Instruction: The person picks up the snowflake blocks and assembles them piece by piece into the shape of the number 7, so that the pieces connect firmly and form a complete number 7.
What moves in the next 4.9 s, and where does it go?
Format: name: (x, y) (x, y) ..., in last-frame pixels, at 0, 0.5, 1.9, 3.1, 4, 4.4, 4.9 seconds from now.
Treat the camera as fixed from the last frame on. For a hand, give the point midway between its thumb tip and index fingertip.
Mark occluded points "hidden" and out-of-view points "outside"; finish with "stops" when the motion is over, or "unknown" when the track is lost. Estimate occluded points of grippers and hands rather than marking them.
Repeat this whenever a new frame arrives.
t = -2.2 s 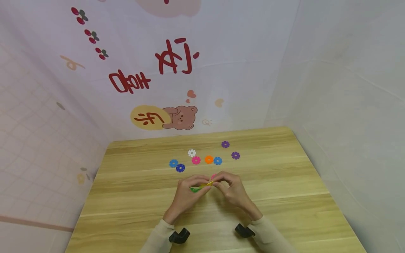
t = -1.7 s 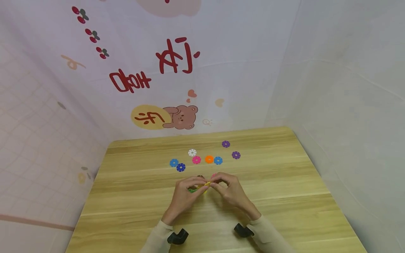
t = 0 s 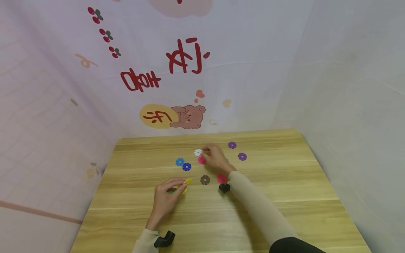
green and yellow snowflake block chain: (180, 188) (179, 188) (182, 186) (196, 180) (200, 184) stops
white snowflake block: (198, 153) (198, 153) (203, 156) (216, 173) (219, 178) stops
left hand: (186, 186) (184, 186) (188, 184) (204, 180) (209, 184) stops
right hand: (201, 152) (198, 152) (204, 156) (216, 173) (217, 178) stops

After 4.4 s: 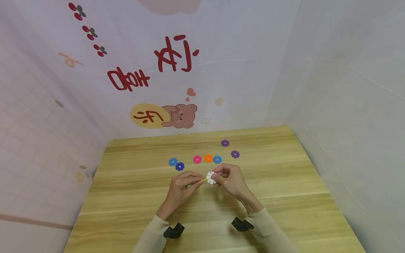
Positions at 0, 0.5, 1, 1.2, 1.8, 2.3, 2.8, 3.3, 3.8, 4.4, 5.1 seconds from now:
green and yellow snowflake block chain: (195, 183) (193, 184) (195, 181) (195, 182) (201, 191) (203, 196) (198, 195) (193, 195) (190, 196) (187, 197) (187, 198)
white snowflake block: (211, 178) (209, 178) (209, 172) (208, 173) (209, 173) (208, 175) (202, 174) (195, 173) (191, 174) stops
left hand: (203, 183) (202, 183) (202, 179) (202, 180) (205, 179) (207, 180) (201, 180) (194, 178) (191, 179) stops
right hand: (211, 178) (209, 178) (210, 170) (210, 171) (210, 171) (209, 173) (215, 172) (231, 168) (236, 163) (223, 170) (214, 178)

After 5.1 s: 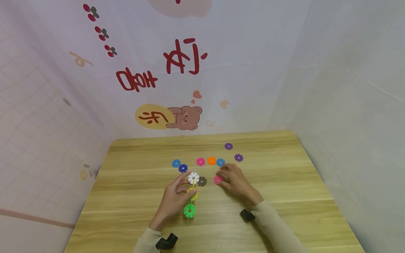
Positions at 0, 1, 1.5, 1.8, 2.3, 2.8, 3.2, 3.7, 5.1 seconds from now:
green and yellow snowflake block chain: (191, 200) (196, 202) (200, 199) (201, 198) (205, 199) (206, 199) (206, 199) (207, 200) (212, 203)
white snowflake block: (194, 178) (198, 180) (200, 177) (201, 176) (205, 175) (207, 175) (207, 175) (208, 176) (207, 181)
left hand: (193, 183) (197, 185) (200, 182) (202, 181) (206, 180) (207, 180) (206, 180) (207, 181) (209, 183)

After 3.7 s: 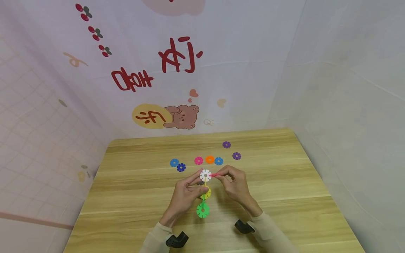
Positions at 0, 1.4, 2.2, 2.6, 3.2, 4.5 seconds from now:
green and yellow snowflake block chain: (204, 199) (210, 201) (204, 203) (194, 200) (189, 200) (189, 202)
white snowflake block: (206, 175) (205, 180) (196, 184) (185, 182) (180, 183) (181, 184)
coral pink snowflake block: (215, 176) (213, 178) (202, 178) (192, 176) (187, 177) (187, 178)
left hand: (205, 180) (206, 182) (201, 187) (191, 185) (186, 186) (186, 186)
right hand: (215, 178) (214, 180) (207, 177) (206, 167) (200, 162) (198, 162)

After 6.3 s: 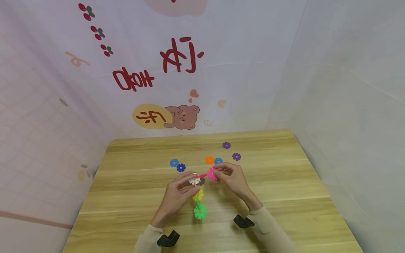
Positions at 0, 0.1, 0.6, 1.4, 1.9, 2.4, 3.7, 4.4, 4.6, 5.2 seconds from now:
green and yellow snowflake block chain: (199, 200) (199, 200) (199, 201) (199, 199) (199, 201) (200, 201) (201, 206) (201, 211) (199, 212) (195, 211)
white snowflake block: (194, 179) (195, 179) (196, 179) (197, 177) (199, 178) (199, 178) (196, 184) (192, 190) (189, 191) (185, 189)
coral pink snowflake block: (202, 176) (202, 176) (203, 176) (205, 176) (206, 177) (207, 177) (202, 182) (201, 187) (199, 187) (194, 186)
bright magenta snowflake block: (213, 174) (213, 174) (211, 175) (213, 176) (215, 177) (215, 177) (211, 181) (208, 185) (206, 186) (201, 184)
left hand: (199, 184) (199, 184) (200, 184) (197, 181) (201, 185) (202, 185) (205, 184) (203, 192) (200, 192) (195, 191)
right hand: (213, 173) (213, 173) (212, 174) (213, 174) (214, 175) (214, 175) (210, 179) (207, 183) (212, 178) (237, 163)

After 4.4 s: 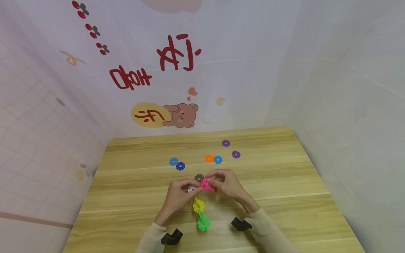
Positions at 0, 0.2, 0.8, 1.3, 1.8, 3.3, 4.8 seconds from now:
bright magenta snowflake block: (207, 183) (205, 184) (199, 182) (200, 182) (199, 182) (201, 180) (203, 181)
purple snowflake block: (236, 154) (236, 154) (236, 154) (236, 154) (236, 154) (223, 166) (211, 177)
left hand: (202, 190) (199, 191) (194, 190) (194, 190) (194, 189) (196, 183) (199, 185)
right hand: (206, 181) (211, 176) (236, 161) (238, 155) (236, 154) (225, 167) (214, 179)

